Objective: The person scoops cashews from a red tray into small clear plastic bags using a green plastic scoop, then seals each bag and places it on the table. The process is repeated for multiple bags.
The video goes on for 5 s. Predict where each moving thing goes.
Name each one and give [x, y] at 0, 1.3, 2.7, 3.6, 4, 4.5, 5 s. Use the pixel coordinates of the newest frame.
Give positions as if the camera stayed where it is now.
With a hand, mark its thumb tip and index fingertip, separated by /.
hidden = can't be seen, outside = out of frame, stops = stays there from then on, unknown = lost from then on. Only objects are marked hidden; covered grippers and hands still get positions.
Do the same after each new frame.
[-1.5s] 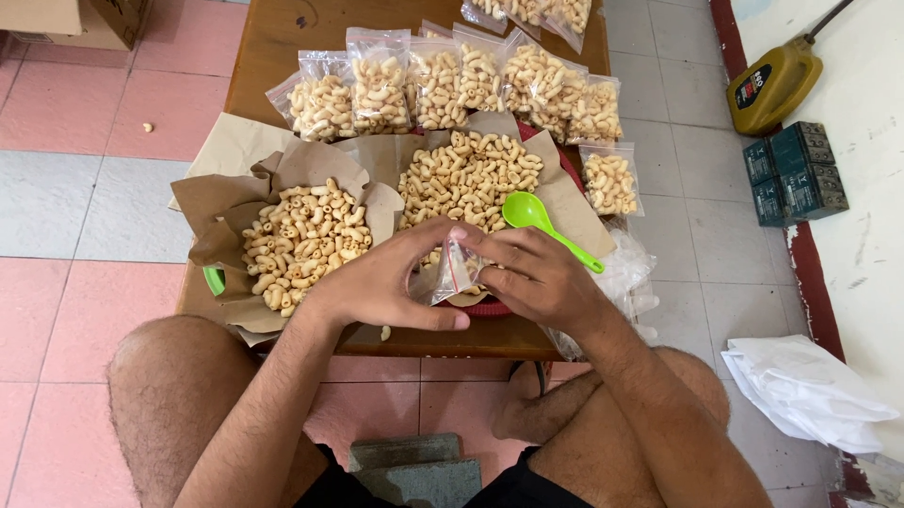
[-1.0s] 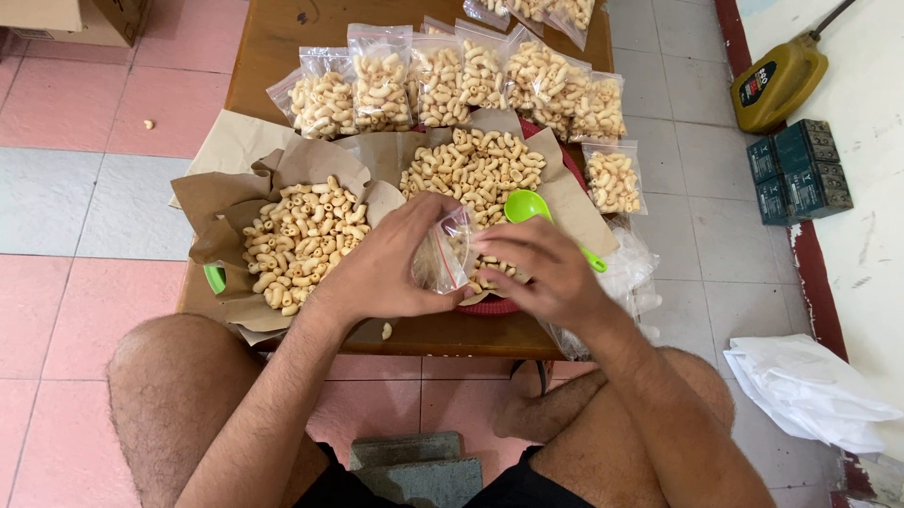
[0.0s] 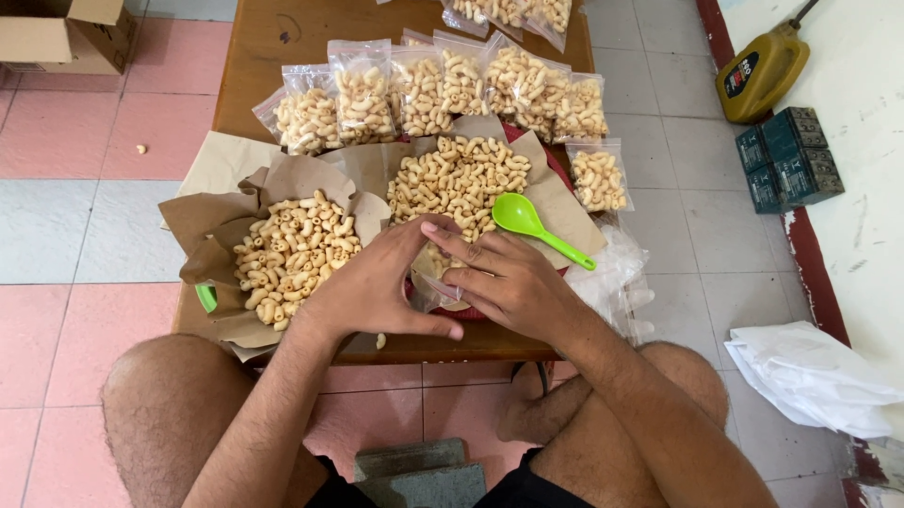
small clear zip bag: [436, 278] [420, 244] [444, 280] [429, 256] [433, 253] [434, 254] [441, 254]
green plastic scoop: [533, 226] [521, 198] [470, 272] [497, 246] [569, 179] [522, 220] [512, 232]
left hand: [467, 337]/[457, 226] [433, 277]/[416, 206] [454, 297]/[474, 236] [428, 279]/[429, 220] [432, 289]/[428, 221] [433, 289]/[429, 224] [442, 287]/[423, 219]
right hand: [452, 285]/[441, 278] [557, 235]/[542, 211] [491, 290]/[487, 281] [542, 260]/[528, 242] [592, 209]/[584, 189] [550, 239]/[531, 227] [563, 263]/[536, 241]

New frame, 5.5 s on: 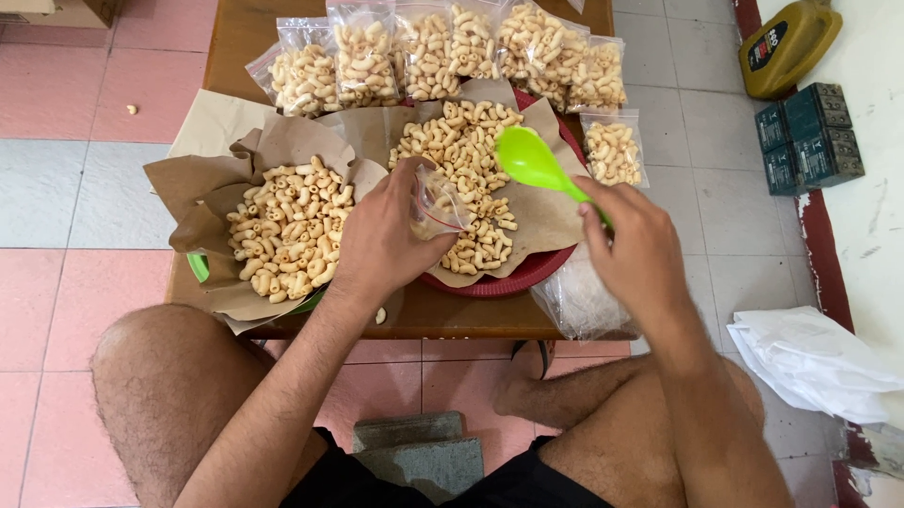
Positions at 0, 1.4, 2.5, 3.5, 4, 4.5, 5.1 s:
small clear zip bag: [438, 206] [452, 217] [452, 228] [412, 181] [383, 169] [381, 166] [402, 180]
green plastic scoop: [545, 168] [534, 187] [535, 215] [487, 256] [457, 218] [465, 195] [563, 173]
left hand: [450, 237]/[424, 171] [461, 254]/[445, 181] [452, 262]/[440, 190] [433, 209]/[403, 143] [413, 193]/[374, 128] [407, 196]/[369, 130] [423, 212]/[389, 142]
right hand: [586, 209]/[574, 182] [582, 237]/[567, 206] [579, 244]/[558, 220] [534, 281]/[513, 266] [501, 256]/[472, 221] [489, 224]/[485, 196] [588, 201]/[578, 178]

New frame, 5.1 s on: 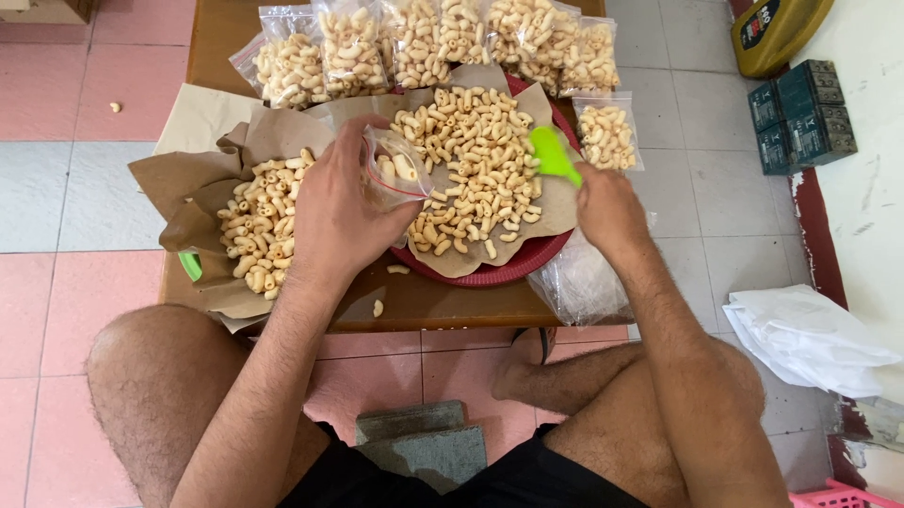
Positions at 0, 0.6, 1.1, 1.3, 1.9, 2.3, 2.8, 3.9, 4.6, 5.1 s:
small clear zip bag: [395, 169] [427, 202] [441, 211] [442, 205] [441, 210] [418, 193] [429, 202] [440, 195] [439, 200] [443, 202]
green plastic scoop: [558, 158] [541, 169] [494, 196] [483, 184] [482, 188] [562, 154] [543, 207] [538, 154] [530, 193] [522, 169]
left hand: [418, 201]/[381, 131] [437, 235]/[411, 168] [453, 242]/[423, 172] [454, 234]/[425, 164] [459, 230]/[435, 153] [465, 203]/[436, 143] [465, 216]/[442, 149] [469, 226]/[447, 154] [465, 226]/[451, 147] [455, 231]/[445, 157]
right hand: [583, 185]/[573, 163] [590, 194]/[563, 180] [566, 238]/[528, 208] [556, 229]/[521, 198] [561, 227]/[524, 200] [606, 186]/[584, 165] [585, 223]/[559, 211] [594, 200]/[570, 168] [577, 221]/[553, 205] [590, 228]/[557, 186]

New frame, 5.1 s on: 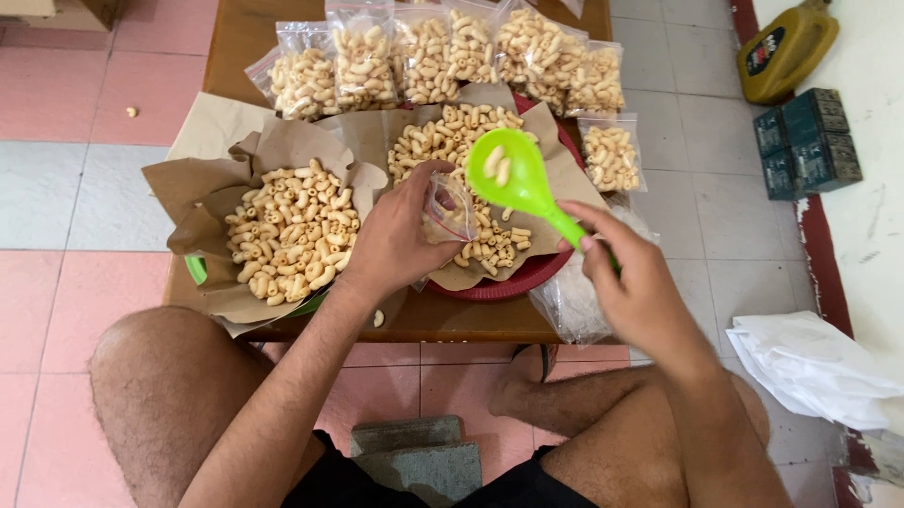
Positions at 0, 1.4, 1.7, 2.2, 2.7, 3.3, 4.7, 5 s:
green plastic scoop: [525, 186] [539, 188] [489, 196] [523, 227] [522, 211] [556, 178] [523, 244] [547, 220]
left hand: [458, 245]/[450, 173] [461, 245]/[448, 171] [463, 238]/[442, 168] [462, 233]/[446, 167] [460, 234]/[441, 171] [480, 236]/[455, 169] [476, 215]/[441, 146] [478, 231]/[453, 154]
right hand: [591, 247]/[560, 205] [595, 232]/[566, 206] [562, 253]/[532, 207] [562, 262]/[536, 241] [577, 246]/[550, 223] [600, 227]/[583, 194] [577, 250]/[553, 245] [610, 234]/[580, 222]

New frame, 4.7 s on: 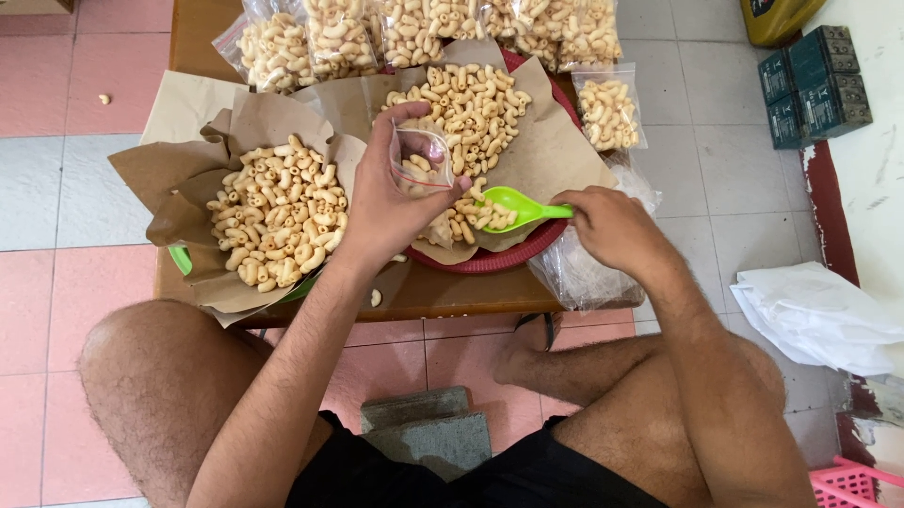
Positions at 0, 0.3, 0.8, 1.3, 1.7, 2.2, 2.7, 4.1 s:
small clear zip bag: [425, 176] [441, 176] [460, 193] [449, 177] [456, 182] [485, 153] [491, 169] [483, 197]
green plastic scoop: [520, 210] [545, 183] [506, 163] [561, 180] [551, 192] stops
left hand: [468, 182]/[425, 108] [471, 199]/[439, 116] [481, 214]/[454, 128] [482, 200]/[448, 118] [512, 202]/[453, 118] [475, 183]/[455, 134] [483, 194]/[473, 156] [477, 171]/[479, 163]
right hand: [577, 214]/[552, 210] [612, 195]/[580, 184] [581, 208]/[554, 174] [613, 204]/[597, 192] [476, 266]/[498, 169] [490, 186]/[490, 145] [498, 172]/[503, 138] [491, 168]/[489, 163]

